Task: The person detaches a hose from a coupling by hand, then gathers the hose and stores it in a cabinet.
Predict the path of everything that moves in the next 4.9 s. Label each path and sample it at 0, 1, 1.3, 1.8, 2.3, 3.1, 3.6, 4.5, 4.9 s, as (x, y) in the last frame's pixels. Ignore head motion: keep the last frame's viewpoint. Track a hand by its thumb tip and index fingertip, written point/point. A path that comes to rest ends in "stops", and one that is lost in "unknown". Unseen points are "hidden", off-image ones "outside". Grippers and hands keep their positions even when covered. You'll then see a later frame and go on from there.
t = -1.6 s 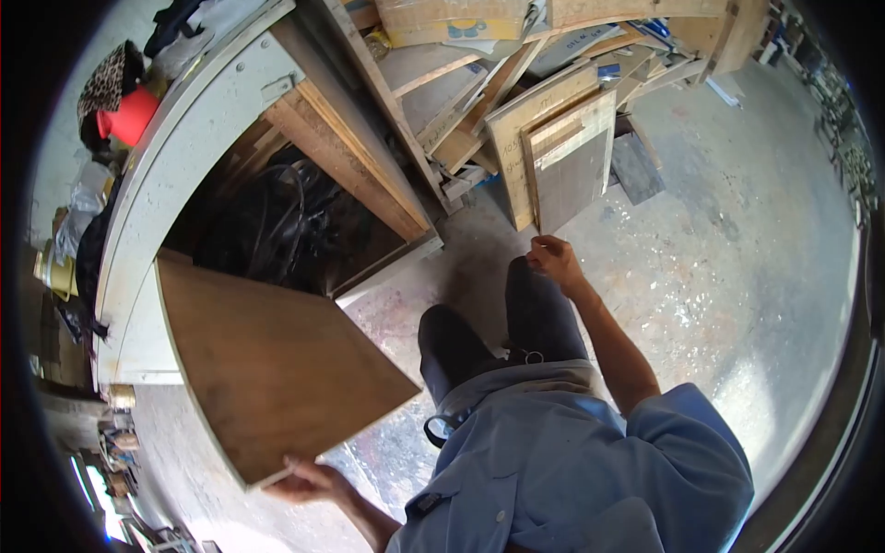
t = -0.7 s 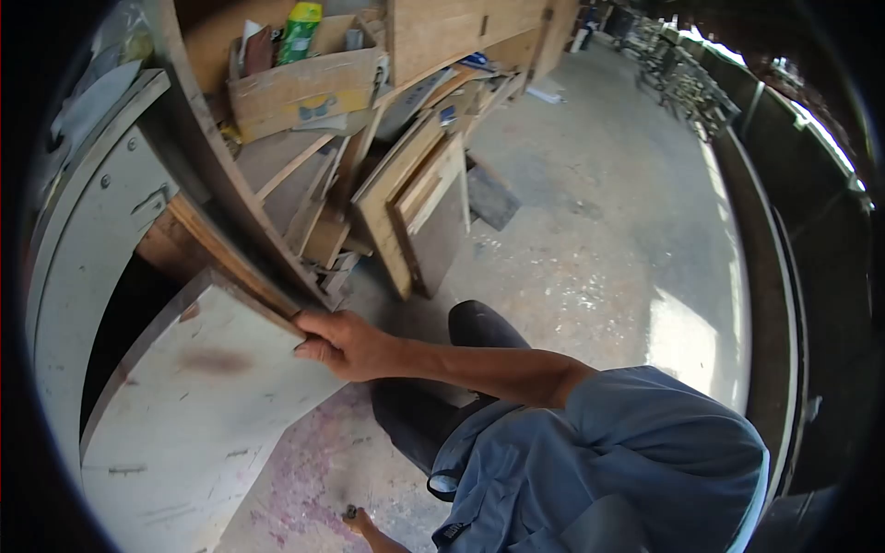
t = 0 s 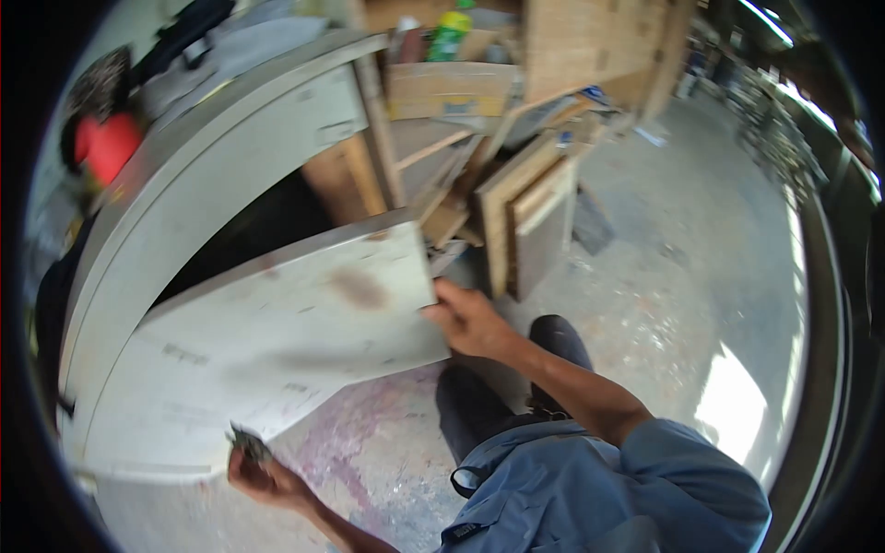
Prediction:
white wooden cabinet door: (297, 329) (313, 323) (316, 311) (292, 314) (243, 306) (200, 410) hidden hidden hidden
small dark folded scrap: (249, 445) (270, 223) (268, 205) (265, 206) (265, 206) hidden hidden hidden hidden
left hand: (263, 452)/(246, 450) (276, 237)/(259, 221) (263, 223)/(251, 202) (257, 216)/(228, 172) (268, 280)/(213, 221) unknown
right hand: (427, 310)/(430, 298) (416, 276)/(419, 269) (404, 254)/(412, 249) (385, 231)/(399, 228) (431, 273)/(437, 266) outside/(358, 549) (157, 538)/(162, 531) (101, 456)/(105, 461) (58, 371)/(62, 369)

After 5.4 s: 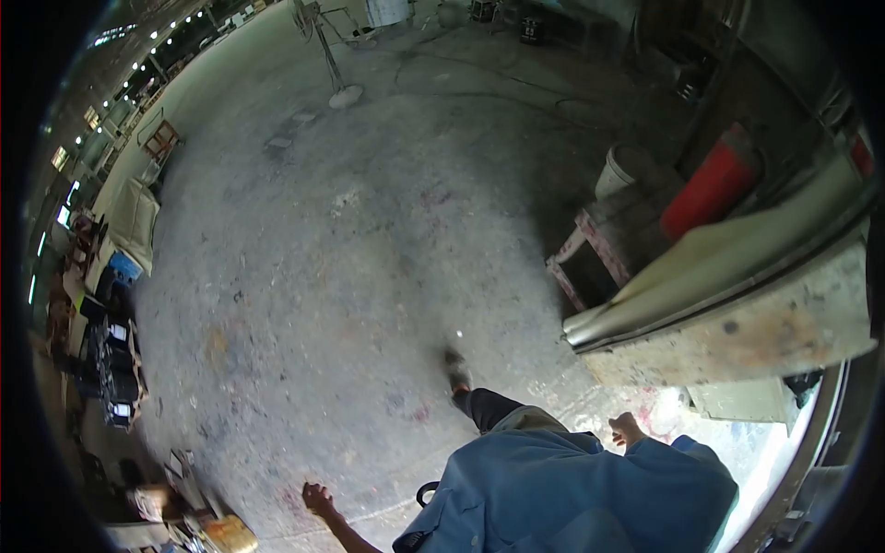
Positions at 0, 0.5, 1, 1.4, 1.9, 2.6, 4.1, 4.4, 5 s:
left hand: (321, 488)/(315, 483) (335, 343)/(337, 347) (313, 137)/(312, 142) (356, 110)/(355, 118) (390, 25)/(389, 29) (430, 5)/(429, 8) outside outside outside
right hand: (604, 414)/(609, 422) (473, 197)/(478, 198) (483, 192)/(481, 201) (475, 52)/(478, 56) (460, 85)/(455, 87) (478, 56)/(480, 56) outside outside outside

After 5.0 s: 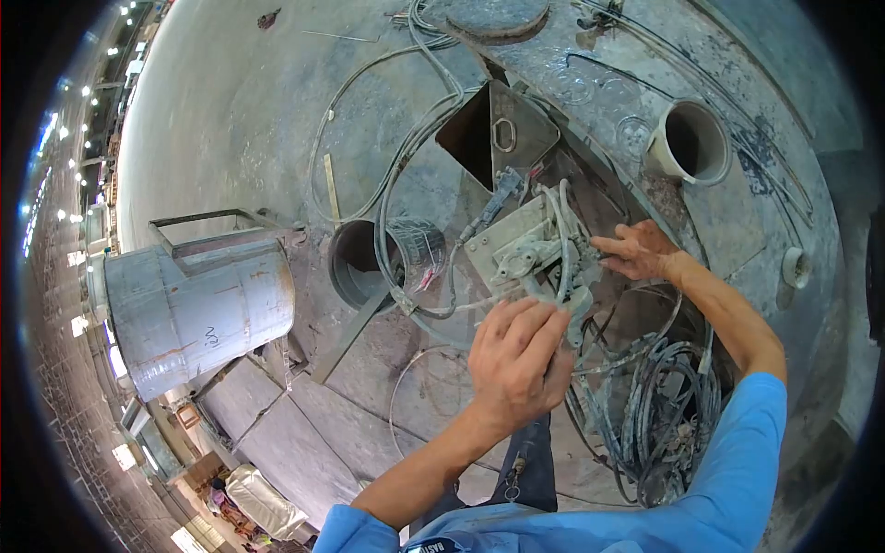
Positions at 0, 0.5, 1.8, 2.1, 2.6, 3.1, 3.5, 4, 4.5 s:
long grey air hose: (393, 401) (390, 406) (382, 544) outside outside (496, 546) (451, 551) outside outside
left hand: (558, 346)/(565, 314) (556, 349)/(564, 315) outside outside outside outside outside outside outside
right hand: (612, 263)/(600, 242) (626, 264)/(623, 249) outside outside outside outside outside outside outside

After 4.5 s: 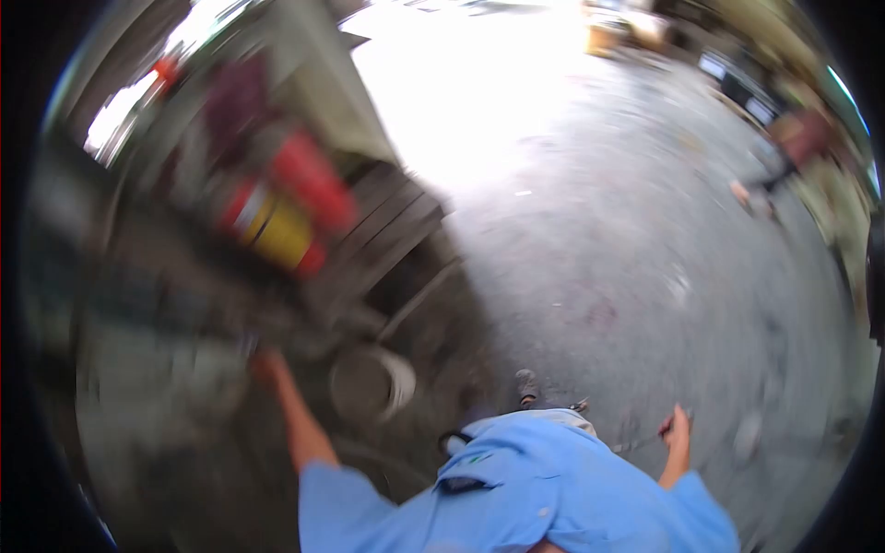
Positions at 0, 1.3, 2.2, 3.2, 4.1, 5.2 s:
long grey air hose: (636, 444) (749, 412) (692, 112) (669, 54) (675, 26) (694, 19)
left hand: (267, 345)/(262, 352) (470, 310)/(465, 331) (632, 104)/(629, 112) (658, 52)/(659, 56) (668, 24)/(668, 26) (700, 12)/(699, 12)
right hand: (678, 405)/(674, 417) (793, 425)/(787, 428) (814, 289)/(807, 292) (746, 137)/(743, 141) (728, 74)/(726, 75) (709, 51)/(708, 55)

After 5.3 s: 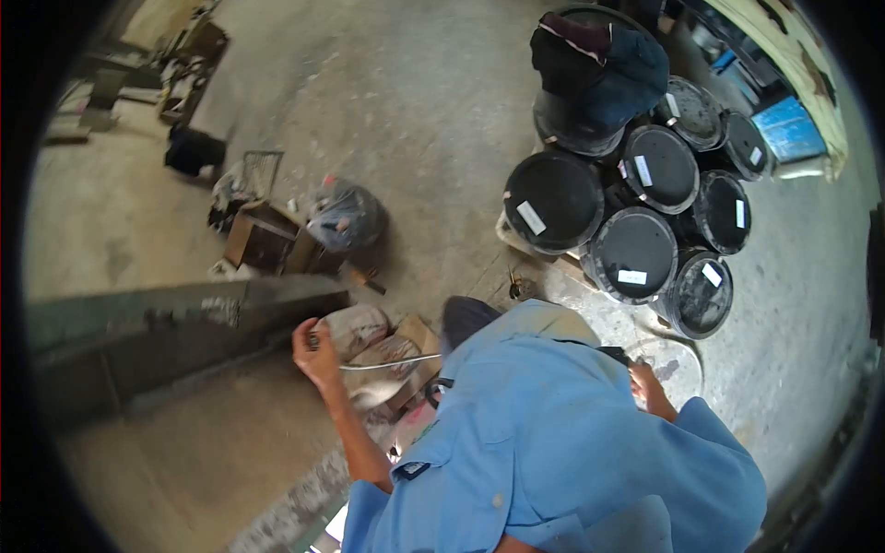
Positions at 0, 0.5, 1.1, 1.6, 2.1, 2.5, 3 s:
long grey air hose: (387, 364) (254, 149) (233, 64) (215, 33) (225, 26) (220, 23) outside
left hand: (323, 322)/(314, 321) (225, 103)/(227, 102) (202, 52)/(204, 53) (193, 23)/(193, 24) (210, 34)/(211, 36) (212, 14)/(213, 15) (225, 16)/(226, 18)
right hand: (627, 361)/(630, 365) (457, 264)/(460, 276) (391, 49)/(393, 60) (344, 3)/(344, 10) outside outside outside

